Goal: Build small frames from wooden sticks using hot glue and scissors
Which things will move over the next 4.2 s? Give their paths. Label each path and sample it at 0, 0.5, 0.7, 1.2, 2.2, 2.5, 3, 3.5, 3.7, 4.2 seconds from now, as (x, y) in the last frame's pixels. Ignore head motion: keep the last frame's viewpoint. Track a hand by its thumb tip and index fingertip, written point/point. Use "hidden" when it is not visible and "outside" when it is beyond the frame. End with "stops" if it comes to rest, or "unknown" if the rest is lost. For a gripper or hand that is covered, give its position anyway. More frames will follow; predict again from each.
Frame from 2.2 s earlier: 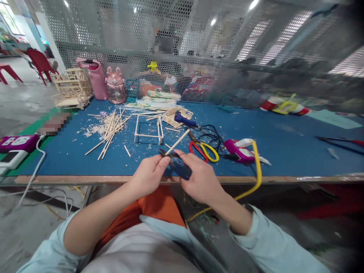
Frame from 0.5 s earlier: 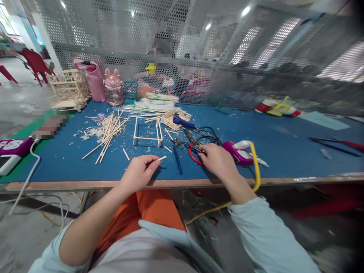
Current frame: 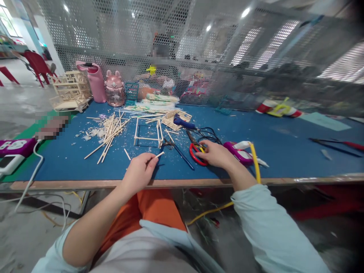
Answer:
red and yellow scissors: (197, 148) (218, 161) (204, 172) (197, 175) (195, 178) (215, 164) (216, 161) stops
wooden stick: (156, 157) (169, 155) (169, 155) (173, 157) (173, 166) (165, 162) (157, 157) (153, 160) (150, 149) (144, 145)
left hand: (158, 159)/(160, 164) (171, 156)/(175, 158) (171, 155)/(176, 154) (174, 160)/(180, 157) (174, 167)/(177, 178) (164, 163)/(171, 162) (152, 160)/(157, 158) (147, 160)/(148, 161) (148, 153)/(146, 154) (123, 130)/(122, 125)
right hand: (198, 153)/(200, 145) (205, 162)/(204, 156) (191, 170)/(187, 165) (187, 184)/(179, 167) (190, 177)/(183, 175) (202, 166)/(205, 157) (186, 159)/(189, 154) (167, 155)/(165, 151) (151, 152)/(153, 154) (150, 146)/(150, 147)

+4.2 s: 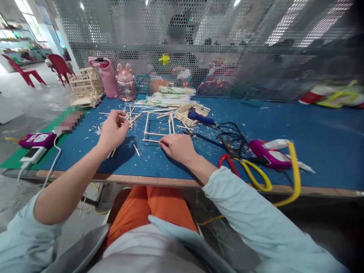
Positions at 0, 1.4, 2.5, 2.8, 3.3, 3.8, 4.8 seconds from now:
red and yellow scissors: (236, 162) (236, 162) (236, 162) (236, 162) (236, 162) (236, 162) (229, 167)
wooden stick: (154, 141) (158, 142) (159, 140) (159, 140) (166, 141) (154, 139) (167, 152)
left hand: (132, 125)/(131, 120) (148, 140)/(145, 143) (148, 140)/(147, 142) (147, 141)/(146, 142) (137, 136)/(140, 133) (162, 141)/(165, 145) (167, 154)/(174, 155)
right hand: (160, 142)/(160, 144) (181, 143)/(175, 128) (171, 143)/(173, 146) (171, 141)/(172, 144) (179, 143)/(181, 147) (199, 154)/(201, 147) (224, 167)/(209, 157)

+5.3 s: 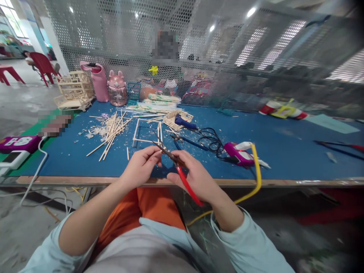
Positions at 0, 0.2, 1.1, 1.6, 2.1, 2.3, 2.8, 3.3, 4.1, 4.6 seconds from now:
red and yellow scissors: (180, 170) (178, 167) (188, 161) (176, 170) (181, 176) (183, 171) (208, 164) (208, 153) stops
wooden stick: (158, 154) (158, 154) (159, 157) (157, 158) (159, 162) (163, 163) (165, 162) (164, 160) (159, 150) (151, 141)
small wooden stick frame: (148, 133) (148, 133) (148, 133) (148, 133) (148, 133) (148, 133) (148, 133) (148, 133) (155, 130) (153, 129)
left hand: (161, 151)/(165, 159) (160, 153)/(163, 164) (161, 158)/(165, 164) (159, 158)/(161, 168) (162, 161)/(161, 174) (165, 162)/(167, 171) (162, 164)/(171, 157) (163, 165)/(166, 165) (144, 139)/(147, 136) (141, 143)/(143, 122)
right hand: (166, 173)/(167, 156) (165, 173)/(166, 156) (181, 167)/(173, 159) (164, 177)/(165, 162) (175, 176)/(168, 173) (174, 170)/(169, 170) (207, 165)/(206, 163) (166, 163)/(161, 163) (166, 149)/(165, 151) (161, 140)/(161, 143)

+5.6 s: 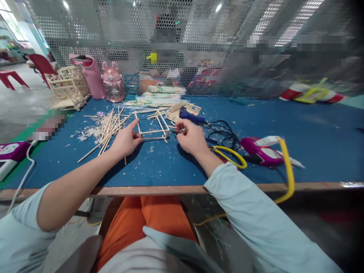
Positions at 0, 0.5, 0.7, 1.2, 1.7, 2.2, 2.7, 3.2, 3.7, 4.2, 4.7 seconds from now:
wooden stick: (152, 139) (152, 135) (152, 134) (152, 134) (153, 133) (153, 137) (151, 141) (163, 155) (172, 175) (166, 157) (161, 153)
small wooden stick frame: (151, 125) (150, 124) (150, 123) (150, 123) (152, 118) (151, 125) (151, 126) (155, 131) (143, 128) stops
left hand: (141, 140)/(139, 119) (141, 136)/(136, 118) (140, 136)/(135, 118) (140, 135)/(136, 117) (141, 133)/(137, 116) (141, 137)/(136, 119) (140, 142)/(137, 121) (156, 150)/(166, 144) (144, 139)/(149, 136) (168, 157)/(173, 161) (161, 154)/(168, 152)
right hand: (178, 137)/(171, 128) (167, 140)/(169, 142) (173, 139)/(171, 138) (164, 135)/(166, 132) (164, 136)/(167, 132) (170, 137)/(170, 131) (163, 141)/(162, 142) (169, 155)/(167, 155) (192, 174)/(185, 176) (197, 149)/(199, 151) (229, 164)/(217, 150)

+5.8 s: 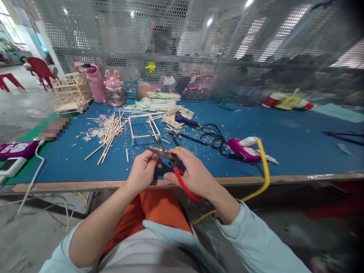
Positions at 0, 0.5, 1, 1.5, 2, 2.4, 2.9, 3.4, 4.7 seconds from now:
red and yellow scissors: (175, 165) (176, 164) (183, 159) (174, 164) (174, 164) (176, 165) (173, 165) (173, 167) (205, 165)
wooden stick: (156, 155) (158, 156) (161, 152) (156, 153) (156, 154) (158, 153) (154, 151) (154, 155) (155, 146)
left hand: (158, 153)/(163, 158) (157, 159)/(161, 167) (161, 151)/(164, 159) (160, 154)/(164, 154) (159, 155)/(164, 153) (161, 153)/(163, 152) (155, 150)/(160, 152) (154, 158)/(162, 156) (153, 150)/(157, 142)
right hand: (164, 173)/(166, 154) (177, 169)/(167, 157) (179, 164)/(171, 160) (161, 171)/(166, 154) (161, 174)/(165, 155) (163, 164)/(166, 162) (161, 171)/(166, 156) (160, 173)/(164, 158) (205, 170)/(203, 161)

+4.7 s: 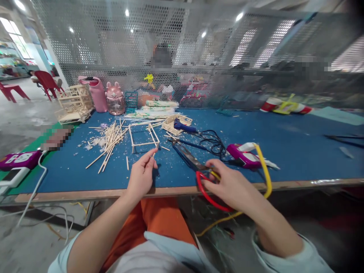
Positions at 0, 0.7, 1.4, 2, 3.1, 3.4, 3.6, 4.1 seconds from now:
red and yellow scissors: (204, 173) (211, 161) stops
wooden stick: (154, 154) (154, 161) (143, 154) (143, 151) (148, 141) (148, 140) (149, 140) (147, 137)
left hand: (152, 158)/(156, 150) (154, 163)/(149, 162) (133, 156)/(130, 152) (137, 154)/(135, 154) (137, 142)/(135, 146) (138, 141)/(135, 146) stops
right hand: (204, 177)/(202, 169) (157, 163)/(156, 164) (154, 154)/(153, 156) (155, 150)/(153, 153) (159, 142)/(158, 136) (159, 140)/(160, 139) (159, 139)/(160, 138) (169, 141)/(166, 135)

